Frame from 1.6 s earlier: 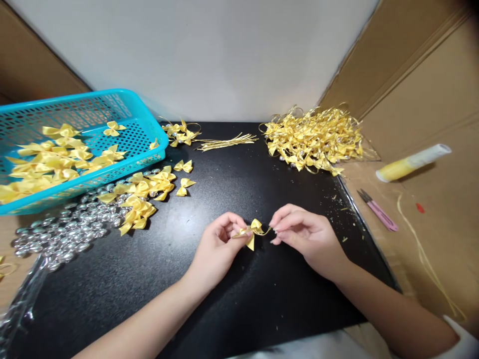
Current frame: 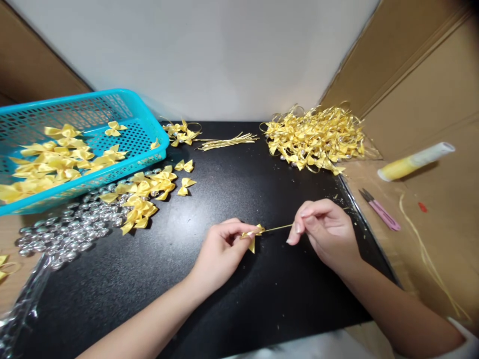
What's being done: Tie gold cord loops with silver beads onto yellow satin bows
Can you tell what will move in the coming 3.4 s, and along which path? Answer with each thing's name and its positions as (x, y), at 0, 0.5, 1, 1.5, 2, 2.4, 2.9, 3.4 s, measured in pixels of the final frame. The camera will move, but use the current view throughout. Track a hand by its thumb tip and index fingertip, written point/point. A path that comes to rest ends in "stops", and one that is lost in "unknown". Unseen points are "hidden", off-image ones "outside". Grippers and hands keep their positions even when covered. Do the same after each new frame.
yellow satin bow: (254, 234) (254, 229) (257, 228) (258, 230) (261, 229) stops
gold cord with silver bead: (272, 229) (248, 216) (248, 210) (248, 209) (252, 215) (251, 220) (250, 211) (253, 208)
left hand: (256, 235)/(263, 237) (256, 230)/(257, 228) (257, 234)/(257, 226) (258, 234)/(261, 229) (260, 234)/(260, 228) (262, 235)/(260, 226) (260, 233)/(258, 231) (260, 235)/(254, 234)
right hand: (305, 217)/(305, 218) (265, 245)/(255, 247) (267, 236)/(267, 244) stops

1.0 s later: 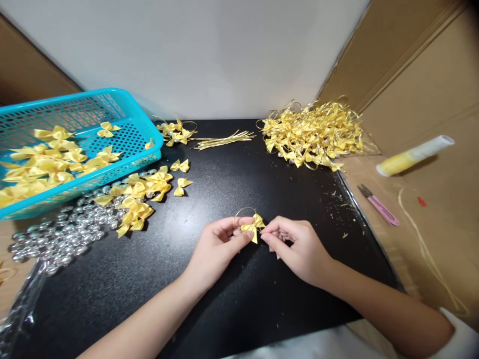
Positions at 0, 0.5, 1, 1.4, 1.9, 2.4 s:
gold cord with silver bead: (245, 209) (245, 209) (249, 214) (248, 219) (247, 210) (250, 207)

